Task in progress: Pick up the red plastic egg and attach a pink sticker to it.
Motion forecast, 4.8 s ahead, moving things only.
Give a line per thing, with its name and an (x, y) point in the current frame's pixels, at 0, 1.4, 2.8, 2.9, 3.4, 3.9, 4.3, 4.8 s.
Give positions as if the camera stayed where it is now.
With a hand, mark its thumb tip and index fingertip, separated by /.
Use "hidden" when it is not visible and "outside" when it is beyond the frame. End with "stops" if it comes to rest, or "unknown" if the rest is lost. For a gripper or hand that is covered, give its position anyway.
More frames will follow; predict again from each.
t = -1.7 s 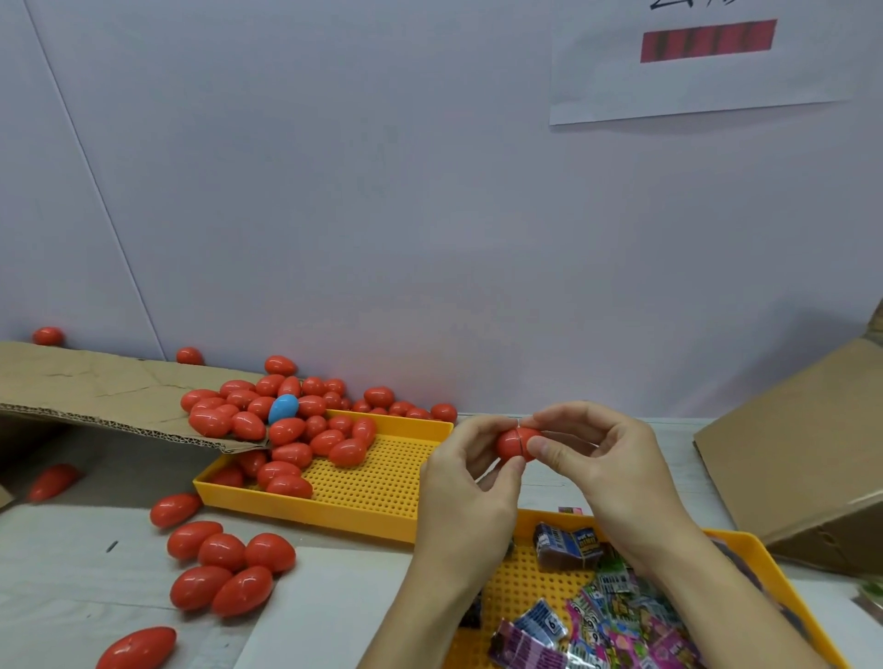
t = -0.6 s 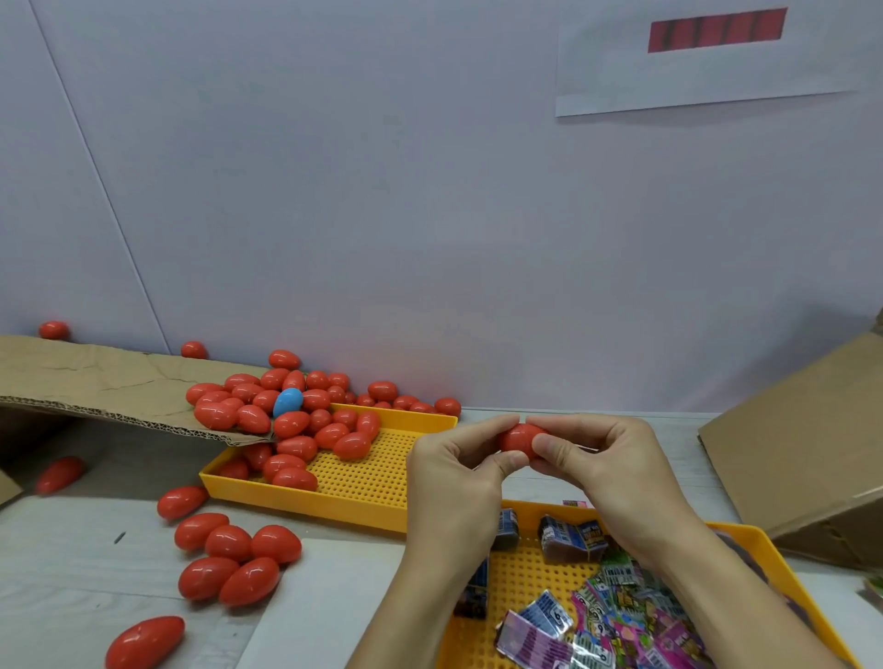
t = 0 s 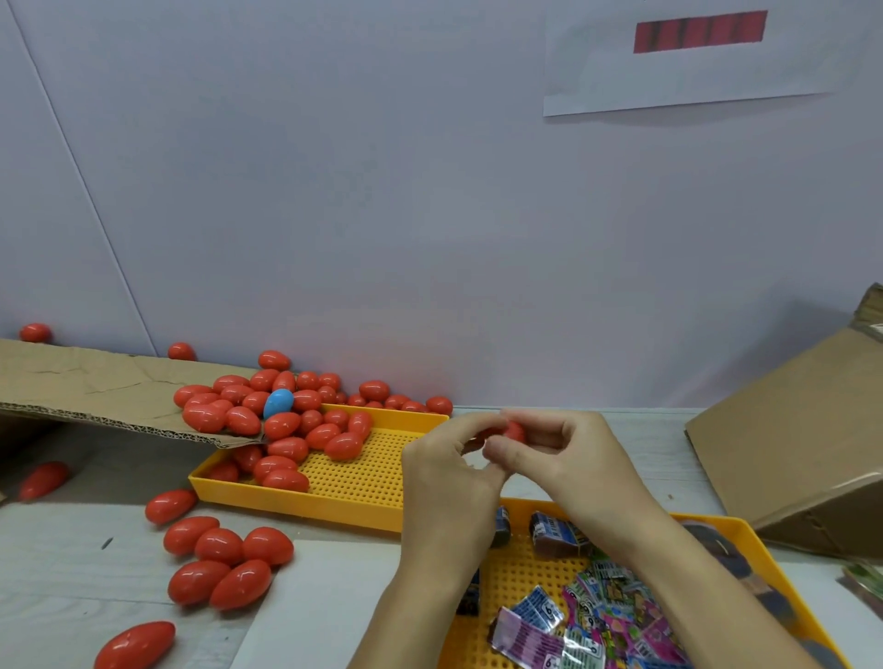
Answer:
red plastic egg: (512, 433) (494, 436) (495, 433) (496, 434) (499, 426) (502, 425) (501, 419) (476, 419)
left hand: (515, 440)/(517, 411) (484, 412)/(509, 418) (497, 433)/(503, 413) (500, 434)/(503, 414) (497, 431)/(507, 424) (492, 419)/(499, 399) (489, 409)/(500, 392) (476, 409)/(480, 402)
right hand: (491, 441)/(482, 414) (496, 454)/(487, 375) (514, 438)/(495, 407) (514, 438)/(495, 407) (480, 432)/(474, 412) (504, 436)/(487, 404) (503, 431)/(488, 400) (533, 387)/(500, 403)

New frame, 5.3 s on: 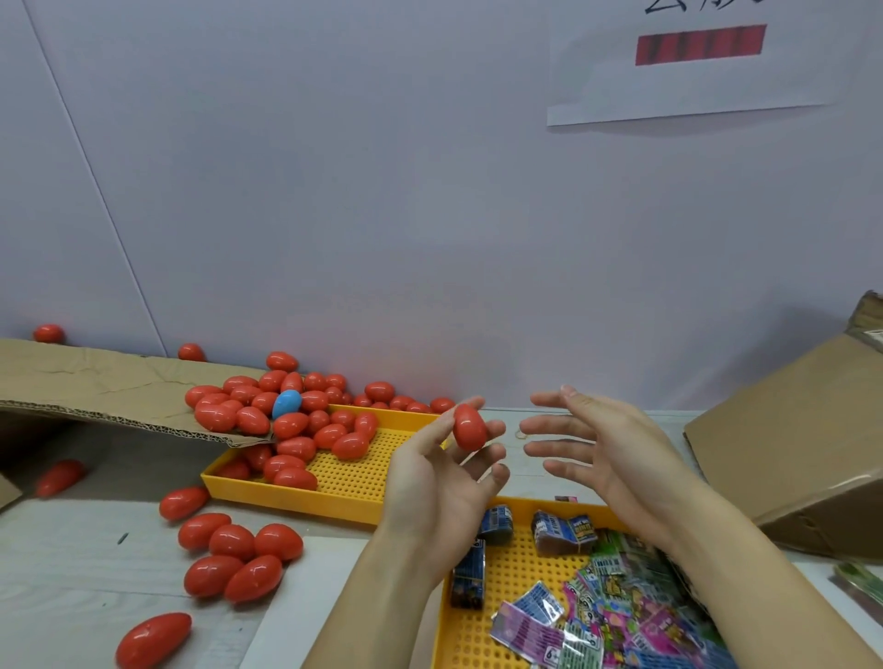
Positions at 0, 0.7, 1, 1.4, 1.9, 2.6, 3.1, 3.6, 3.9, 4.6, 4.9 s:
red plastic egg: (469, 428) (481, 441) (488, 446) (485, 444) (500, 458) (510, 479) (519, 480) (531, 496) (525, 492) (499, 478) (504, 481)
pink sticker sleeve: (526, 633) (513, 628) (507, 618) (519, 606) (556, 515) (570, 487) (575, 487) (574, 474) (569, 470) (548, 467) (548, 473)
left hand: (462, 412)/(489, 397) (476, 411)/(491, 401) (492, 420)/(510, 408) (491, 424)/(511, 412) (505, 425)/(520, 413) (562, 462)/(563, 475) (567, 474)/(557, 512) (603, 482)/(570, 504) (571, 479)/(567, 489) (537, 447)/(551, 469) (544, 451)/(550, 460)
right hand: (558, 386)/(527, 400) (488, 658)/(505, 615) (489, 614)/(499, 610) (504, 603)/(497, 601) (551, 489)/(551, 480) (569, 472)/(576, 438) (580, 467)/(576, 445) (583, 470)/(579, 460) (579, 476)/(566, 441) (553, 470)/(556, 435) (559, 463)/(542, 470)

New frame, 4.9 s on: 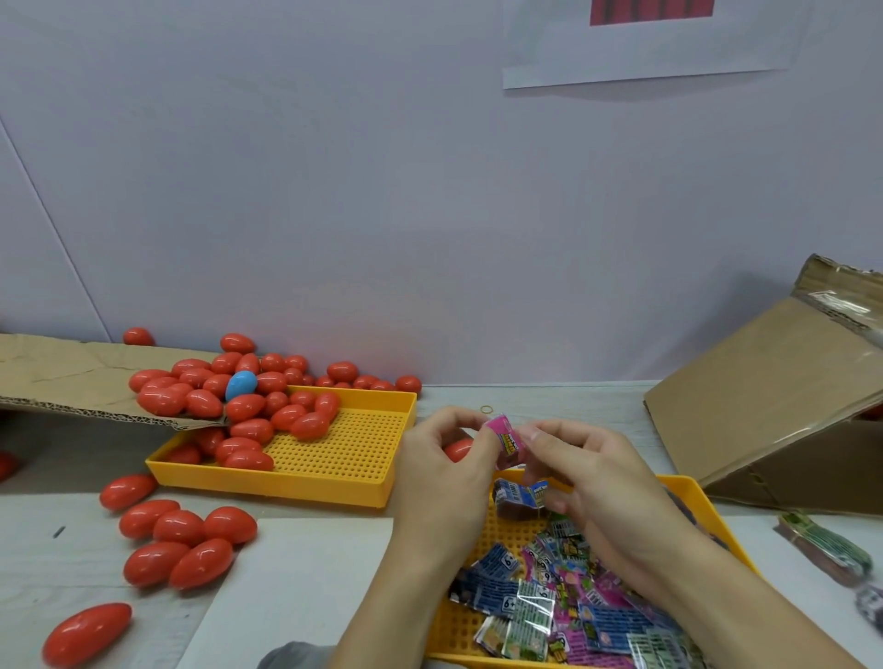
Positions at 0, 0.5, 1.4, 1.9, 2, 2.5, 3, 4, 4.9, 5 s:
red plastic egg: (459, 450) (458, 448) (491, 439) (490, 437) (489, 437) (499, 433) (465, 417) (278, 399) outside outside
pink sticker sleeve: (504, 440) (509, 437) (539, 420) (512, 419) (511, 420) (521, 429) (520, 458) (491, 562) stops
left hand: (500, 419)/(506, 427) (498, 417)/(499, 430) (506, 431)/(509, 418) (516, 433)/(502, 414) (514, 434)/(502, 414) (503, 430)/(512, 420) (455, 410)/(474, 396) (274, 379)/(287, 381) outside outside
right hand: (513, 428)/(496, 437) (526, 428)/(494, 434) (547, 415)/(541, 414) (532, 420)/(524, 418) (532, 421)/(525, 419) (539, 417)/(532, 416) (526, 439)/(525, 455) (500, 511)/(486, 528) (490, 521)/(452, 489) (491, 526)/(453, 495)

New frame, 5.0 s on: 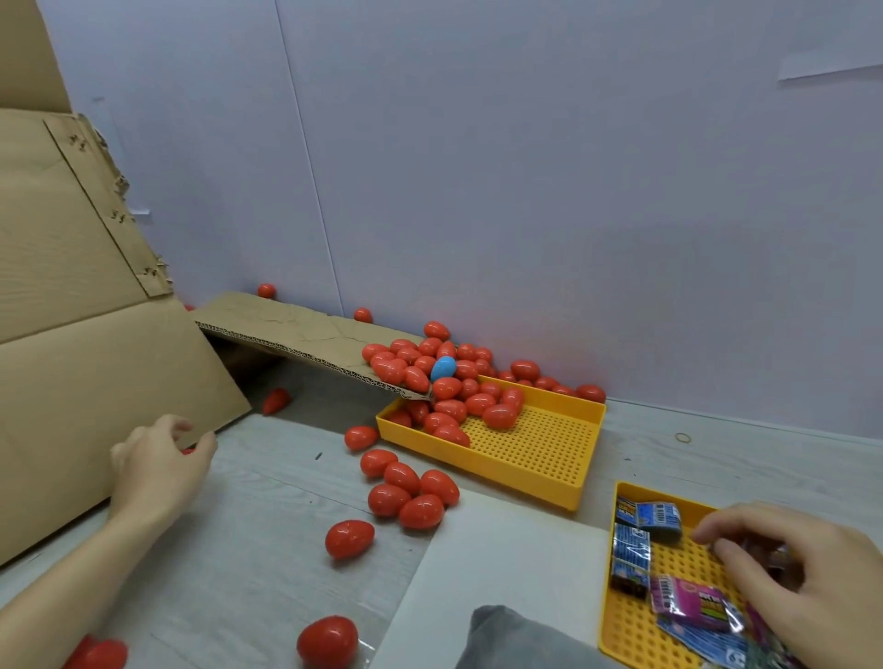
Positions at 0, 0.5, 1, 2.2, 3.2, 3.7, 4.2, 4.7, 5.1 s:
pink sticker sleeve: (690, 601) (690, 601) (690, 601) (676, 605) (777, 473) (774, 474) (775, 475) (766, 473) (760, 476)
red plastic egg: (276, 401) hidden hidden (627, 430) (720, 455) (685, 438) (670, 431) (665, 436) (685, 459)
left hand: (208, 438)/(188, 434) (288, 392)/(276, 396) (298, 409)/(293, 407) (659, 411)/(655, 442) (763, 468)/(719, 434) (710, 432)/(705, 407) (650, 410)/(685, 402) (648, 406)/(686, 422) (718, 459)/(751, 462)
right hand: (703, 566)/(675, 522) (723, 552)/(693, 527) (707, 558)/(681, 524) (662, 594)/(673, 575) (792, 459)/(773, 460) (787, 463)/(770, 462) (785, 464)/(772, 461) (778, 465)/(766, 470) (782, 462)/(768, 456)

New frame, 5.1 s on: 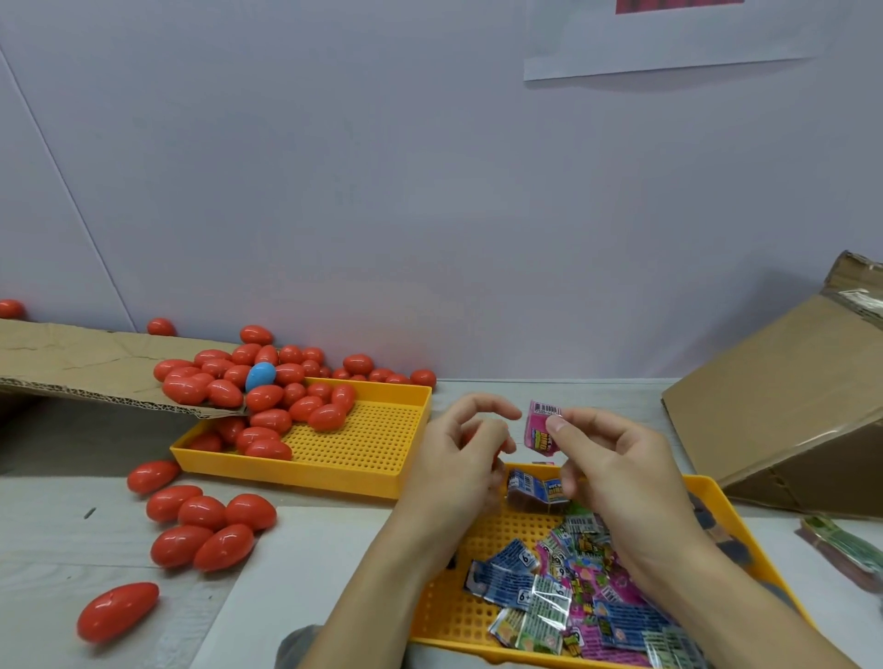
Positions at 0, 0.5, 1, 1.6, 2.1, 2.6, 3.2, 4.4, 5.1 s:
red plastic egg: (477, 427) (498, 454) (495, 455) (518, 433) (516, 442) (515, 435) (508, 435) (521, 446) (509, 432)
left hand: (505, 421)/(525, 418) (559, 448)/(548, 450) (553, 445)/(542, 459) (513, 413)/(520, 408) (513, 410)/(525, 416) (510, 409)/(517, 411) (529, 430)/(526, 417) (551, 462)/(538, 426) (535, 433)/(521, 411)
right hand: (550, 413)/(539, 410) (554, 409)/(542, 400) (543, 416)/(528, 427) (557, 412)/(550, 407) (546, 419)/(534, 415) (538, 424)/(534, 416) (545, 418)/(532, 418) (550, 420)/(531, 424) (503, 465)/(518, 414)

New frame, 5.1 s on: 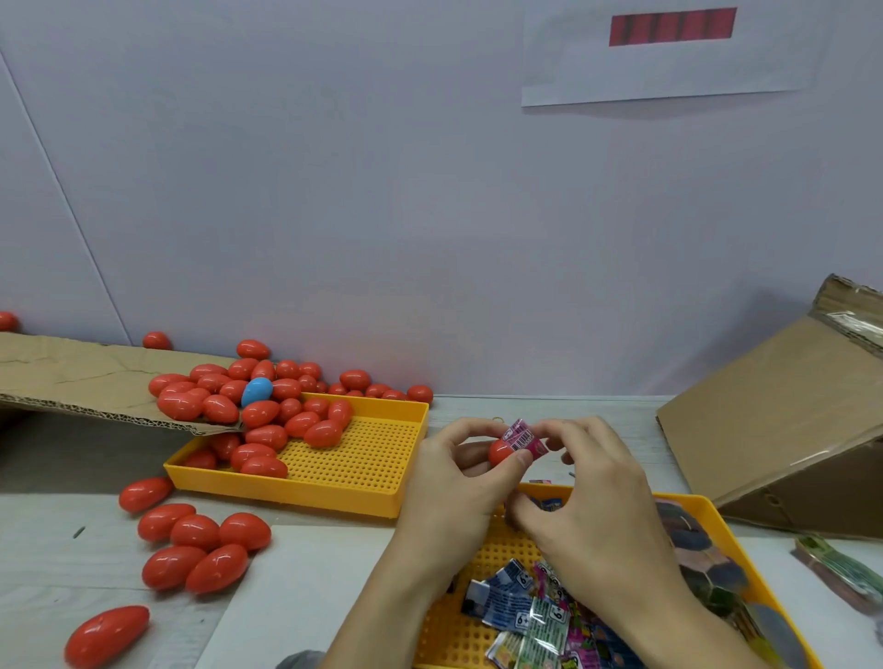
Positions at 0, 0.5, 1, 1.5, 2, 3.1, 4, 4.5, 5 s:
pink sticker sleeve: (524, 440) (534, 442) (527, 454) (520, 452) (524, 462) (514, 450) (516, 453) (524, 448) (521, 444)
red plastic egg: (506, 451) (517, 450) (524, 461) (516, 459) (521, 466) (513, 453) (515, 456) (524, 448) (521, 444)
left hand: (533, 453)/(519, 431) (537, 452)/(525, 435) (527, 427)/(548, 458) (508, 421)/(550, 465) (527, 426)/(559, 454) (506, 421)/(553, 452) (505, 431)/(546, 451) (490, 418)/(541, 449) (508, 429)/(532, 441)
right hand: (500, 485)/(516, 433) (504, 482)/(529, 435) (505, 483)/(510, 444) (496, 480)/(500, 421) (501, 487)/(489, 441) (507, 476)/(495, 424) (510, 476)/(494, 430) (516, 466)/(510, 413) (513, 466)/(513, 398)

